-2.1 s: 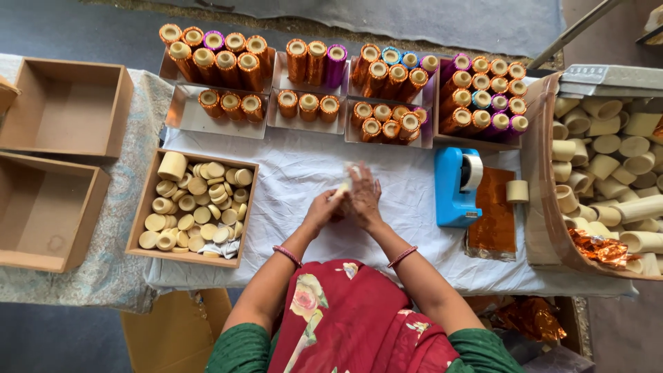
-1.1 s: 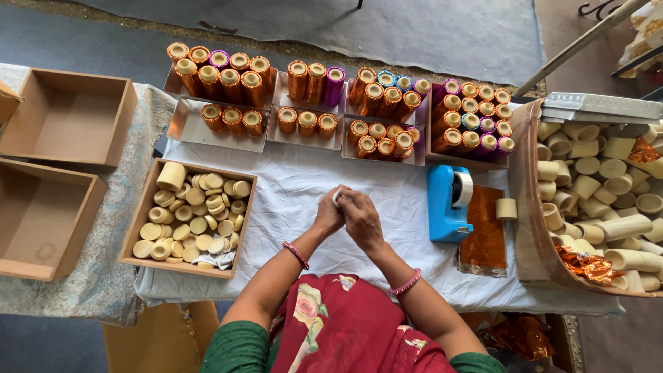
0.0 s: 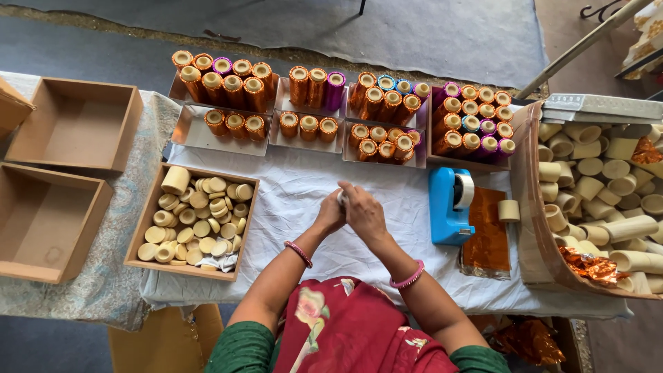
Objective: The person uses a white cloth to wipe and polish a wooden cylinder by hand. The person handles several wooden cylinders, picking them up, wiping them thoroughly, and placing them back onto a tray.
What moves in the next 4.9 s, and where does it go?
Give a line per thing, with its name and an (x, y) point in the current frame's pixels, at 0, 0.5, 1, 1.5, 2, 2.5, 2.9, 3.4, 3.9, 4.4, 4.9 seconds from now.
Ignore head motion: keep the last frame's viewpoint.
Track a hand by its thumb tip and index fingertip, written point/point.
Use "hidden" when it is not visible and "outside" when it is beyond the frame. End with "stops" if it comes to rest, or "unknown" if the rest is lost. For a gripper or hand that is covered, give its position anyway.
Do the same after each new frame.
pale wooden cylinder: (343, 200) (347, 204) (348, 202) (350, 204) (349, 206) (349, 207) (349, 207) (348, 210) (347, 212) (350, 212) (342, 210)
white wiping cloth: (341, 197) (352, 199) (351, 196) (352, 199) (350, 200) (352, 203) (346, 210) (345, 212) (345, 213) (347, 214) (340, 213)
left hand: (356, 208)/(351, 193) (350, 215)/(351, 196) stops
right hand: (347, 200)/(345, 191) (355, 201)/(353, 197) (355, 196)/(355, 195) (359, 202)/(355, 200) (355, 204)/(351, 201) (357, 206)/(353, 203) (355, 212)/(350, 210) (358, 212)/(352, 209) (358, 210)/(354, 208) (360, 212)/(356, 211) (354, 212)/(349, 209)

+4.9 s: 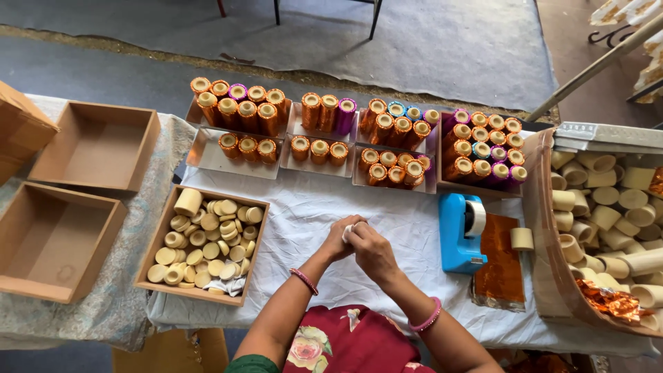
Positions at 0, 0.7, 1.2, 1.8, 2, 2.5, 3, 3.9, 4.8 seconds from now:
pale wooden cylinder: (349, 232) (358, 226) (365, 209) (356, 232) (348, 222) (346, 219) (358, 230) (328, 210) (347, 225)
white wiping cloth: (347, 235) (356, 232) (358, 216) (361, 196) (370, 212) (348, 206) (361, 210) (338, 226) (381, 226)
left hand: (359, 239)/(364, 222) (358, 236)/(363, 218) (352, 211)/(358, 202) (350, 214)/(360, 211) (347, 216)/(350, 205) (340, 210)/(352, 205) (348, 214)/(356, 206) (317, 199)/(322, 199) (341, 211)/(340, 217)
right hand: (362, 234)/(357, 232) (368, 232)/(362, 229) (344, 240)/(346, 214) (362, 214)/(360, 198) (379, 214)/(378, 211) (347, 233)/(344, 214) (355, 219)/(357, 208) (338, 245)/(328, 238) (347, 236)/(348, 215)

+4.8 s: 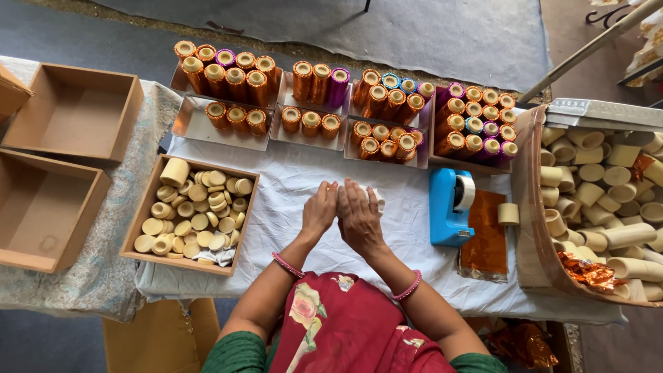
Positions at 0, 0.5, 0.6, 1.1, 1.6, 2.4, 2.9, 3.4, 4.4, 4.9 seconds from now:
pale wooden cylinder: (340, 198) (344, 207) (337, 200) (347, 216) (344, 192) (339, 213) (339, 209) (339, 211) stops
white wiping cloth: (374, 199) (350, 206) (381, 204) (354, 215) (355, 213) (346, 192) (349, 209) (353, 198) (348, 204) (352, 204)
left hand: (335, 184)/(333, 191) (343, 192)/(338, 196) (331, 185)/(329, 191) (347, 196)/(340, 196) (328, 180)/(345, 175) (334, 186)/(347, 193) (335, 198)/(347, 203) (331, 197)/(343, 201) (333, 201)/(343, 210) (333, 200)/(343, 208)
right hand: (340, 209)/(341, 187) (343, 228)/(344, 200) (343, 214)/(341, 190) (338, 234)/(333, 221) (339, 214)/(360, 182) (344, 204)/(343, 184) (353, 219)/(341, 205) (342, 217)/(335, 205) (347, 222)/(338, 212) (350, 217)/(341, 204)

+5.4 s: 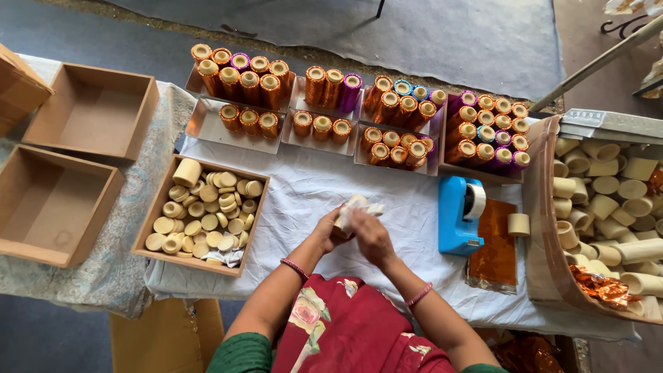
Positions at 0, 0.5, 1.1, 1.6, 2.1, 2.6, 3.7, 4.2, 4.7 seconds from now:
pale wooden cylinder: (349, 216) (349, 213) (348, 214) (351, 212) (352, 212) (351, 202) (350, 201) (355, 210) (355, 214)
white wiping cloth: (360, 211) (355, 213) (362, 204) (355, 209) (373, 189) (351, 207) (350, 208) (356, 206) (379, 187)
right hand: (358, 226)/(350, 215) (355, 226)/(344, 215) (368, 213)/(362, 202) (356, 224)/(346, 214) (369, 207)/(362, 193) (360, 219)/(352, 213) (353, 224)/(345, 217) (357, 222)/(351, 213) (378, 206)/(370, 196)

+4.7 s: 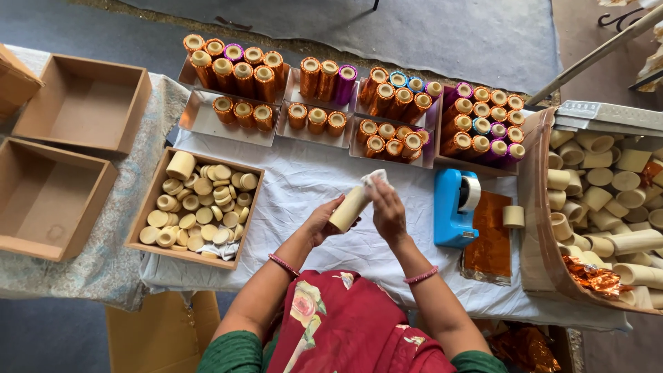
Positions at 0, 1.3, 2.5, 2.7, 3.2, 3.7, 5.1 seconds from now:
pale wooden cylinder: (350, 208) (349, 203) (344, 194) (343, 195) (347, 207) (348, 209) (346, 202)
white wiping cloth: (374, 180) (344, 207) (356, 192) (365, 187) (359, 200) (355, 204) (363, 201)
left hand: (342, 194)/(353, 203) (339, 191)/(352, 196) (348, 207)/(345, 183) (347, 211)/(345, 186) (351, 215)/(349, 196) stops
right hand: (372, 200)/(365, 189) (352, 224)/(341, 216) (361, 204)/(351, 196) (361, 202)/(353, 194) (362, 216)/(353, 208) (358, 217)/(350, 208) (362, 212)/(357, 205)

